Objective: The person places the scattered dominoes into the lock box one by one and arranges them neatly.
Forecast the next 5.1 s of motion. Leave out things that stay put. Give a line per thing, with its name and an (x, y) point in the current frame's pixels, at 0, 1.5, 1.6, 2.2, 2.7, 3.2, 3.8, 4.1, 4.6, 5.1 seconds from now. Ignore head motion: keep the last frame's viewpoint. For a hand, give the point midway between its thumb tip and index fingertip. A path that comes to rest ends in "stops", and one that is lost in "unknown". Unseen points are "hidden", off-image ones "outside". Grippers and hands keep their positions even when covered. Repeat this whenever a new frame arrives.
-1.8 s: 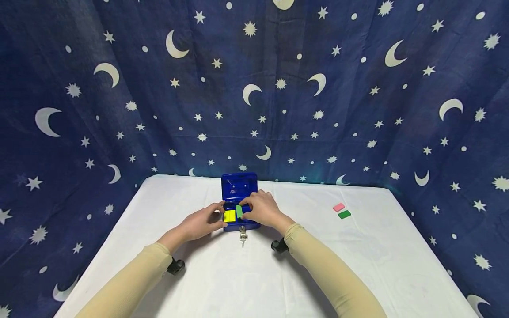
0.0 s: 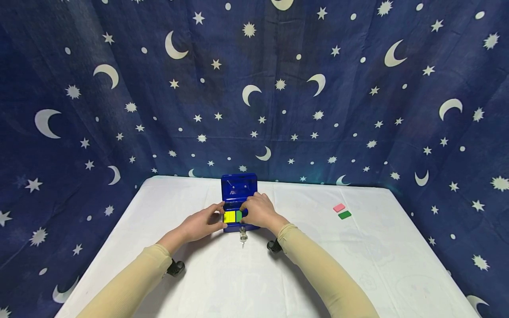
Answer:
right hand: (242, 218) (241, 218) (241, 218) (241, 217) (241, 218) (240, 217) (239, 212) (241, 211) (245, 210) (264, 207)

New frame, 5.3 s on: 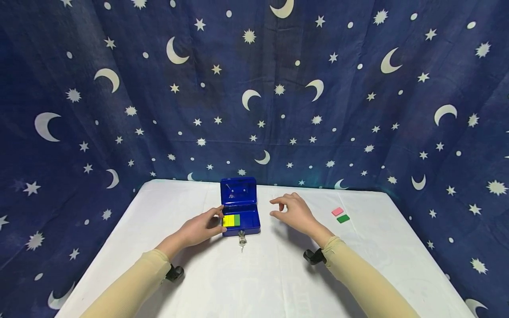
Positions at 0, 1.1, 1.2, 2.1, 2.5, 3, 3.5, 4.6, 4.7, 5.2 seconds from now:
right hand: (272, 209) (332, 212) (335, 213) (348, 218) (350, 221) stops

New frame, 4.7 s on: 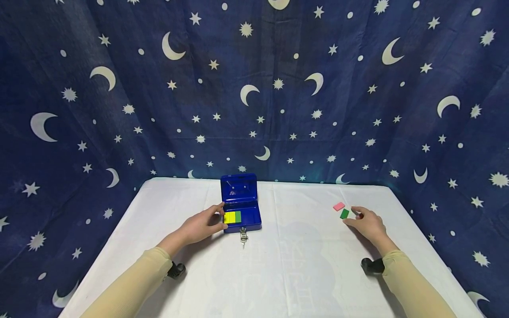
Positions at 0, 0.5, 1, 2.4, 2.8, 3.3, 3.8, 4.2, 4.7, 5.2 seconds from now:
dark green domino: (344, 214) (344, 213) (344, 213) (343, 213) (339, 206) (322, 203) (307, 203) (298, 204) (286, 204) (277, 204)
right hand: (352, 216) (351, 217) (351, 216) (350, 217) (344, 209) (327, 206) (311, 205) (301, 206) (290, 206) (280, 206)

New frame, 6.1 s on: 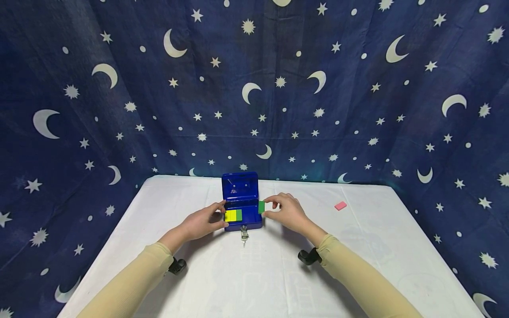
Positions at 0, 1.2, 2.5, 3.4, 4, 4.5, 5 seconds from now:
dark green domino: (262, 207) (246, 211) stops
right hand: (264, 208) (250, 213) stops

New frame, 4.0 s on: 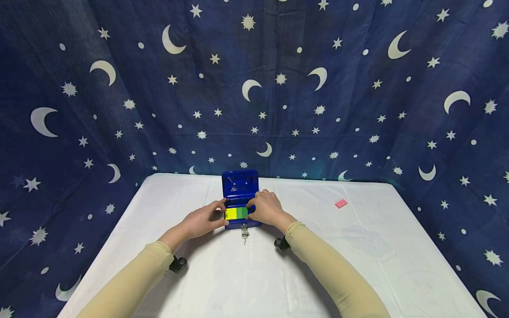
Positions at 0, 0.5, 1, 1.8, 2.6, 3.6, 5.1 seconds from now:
right hand: (248, 215) (248, 215) (248, 214) (251, 201) (275, 190) (311, 199) (344, 203)

